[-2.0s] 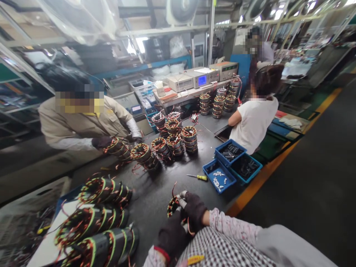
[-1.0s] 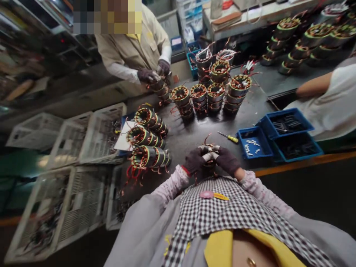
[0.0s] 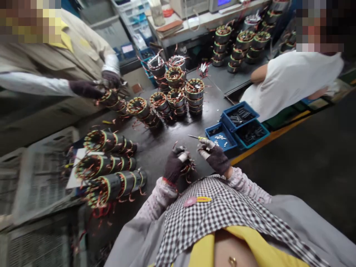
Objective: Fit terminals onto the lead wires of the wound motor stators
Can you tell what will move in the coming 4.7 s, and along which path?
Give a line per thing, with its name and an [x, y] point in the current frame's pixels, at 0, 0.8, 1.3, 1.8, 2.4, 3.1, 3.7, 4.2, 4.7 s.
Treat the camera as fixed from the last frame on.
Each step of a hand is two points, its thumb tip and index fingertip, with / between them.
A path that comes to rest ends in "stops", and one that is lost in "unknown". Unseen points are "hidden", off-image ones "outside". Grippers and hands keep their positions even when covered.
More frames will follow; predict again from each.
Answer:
wound motor stator with lead wires: [186, 165] [184, 161] [183, 160] [178, 160] [183, 161] [183, 160] stops
bunch of small black sleeves: hidden hidden hidden [225, 142] [206, 156] [204, 157] [202, 158] [202, 155] [202, 155]
left hand: [186, 151]/[184, 150] [181, 161]/[179, 160] [181, 161]/[179, 160] [201, 156]/[196, 148] [182, 159]/[179, 156] [188, 160]/[187, 157] [190, 156]/[188, 154] [186, 156]/[183, 154] [186, 155]/[181, 155]
right hand: [202, 148]/[200, 142] [245, 136]/[244, 134] [246, 136]/[245, 132] [226, 138]/[226, 134] [205, 156]/[202, 152] [192, 161]/[193, 162] [196, 158]/[195, 152] [202, 153]/[200, 153] [199, 152]/[197, 153]

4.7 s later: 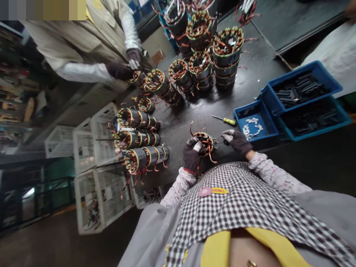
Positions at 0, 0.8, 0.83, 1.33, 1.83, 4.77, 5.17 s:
wound motor stator with lead wires: [202, 144] [201, 143] [202, 143] [201, 145] [201, 144] [171, 148] [171, 148]
left hand: [203, 140]/[199, 139] [195, 140]/[184, 136] [195, 140]/[186, 137] [199, 145]/[195, 137] [199, 145]/[194, 137] [208, 155]/[206, 147] [208, 153]/[207, 148]
right hand: [220, 136]/[218, 137] [224, 139]/[222, 138] [225, 140]/[222, 139] [220, 142]/[218, 142] [217, 143]/[214, 142] [204, 140]/[203, 139] [214, 141]/[210, 140]

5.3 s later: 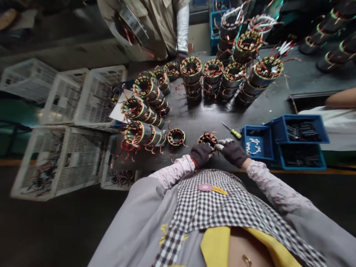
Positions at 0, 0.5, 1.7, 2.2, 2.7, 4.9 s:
right hand: [221, 150]/[215, 149] [222, 140]/[222, 144] [208, 131]/[205, 131] [225, 146]/[225, 144] [207, 145]/[205, 143] unknown

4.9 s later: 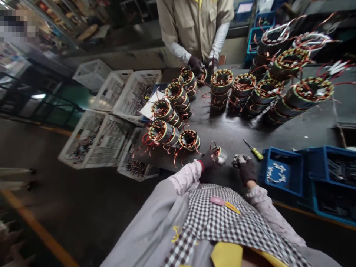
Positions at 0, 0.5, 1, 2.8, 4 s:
wound motor stator with lead wires: hidden [187, 138] [178, 132] [178, 127] [178, 127]
wound motor stator with lead wires: [265, 95] [265, 95] [265, 95] [233, 133] [210, 157]
yellow-handled screwdriver: [254, 151] [254, 151] [254, 151] hidden [232, 173]

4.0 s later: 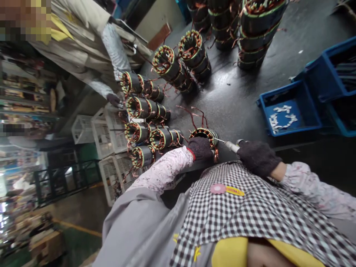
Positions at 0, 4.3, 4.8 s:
yellow-handled screwdriver: [231, 147] hidden [241, 128]
left hand: [212, 152]/[205, 149] [216, 145]/[204, 143] unknown

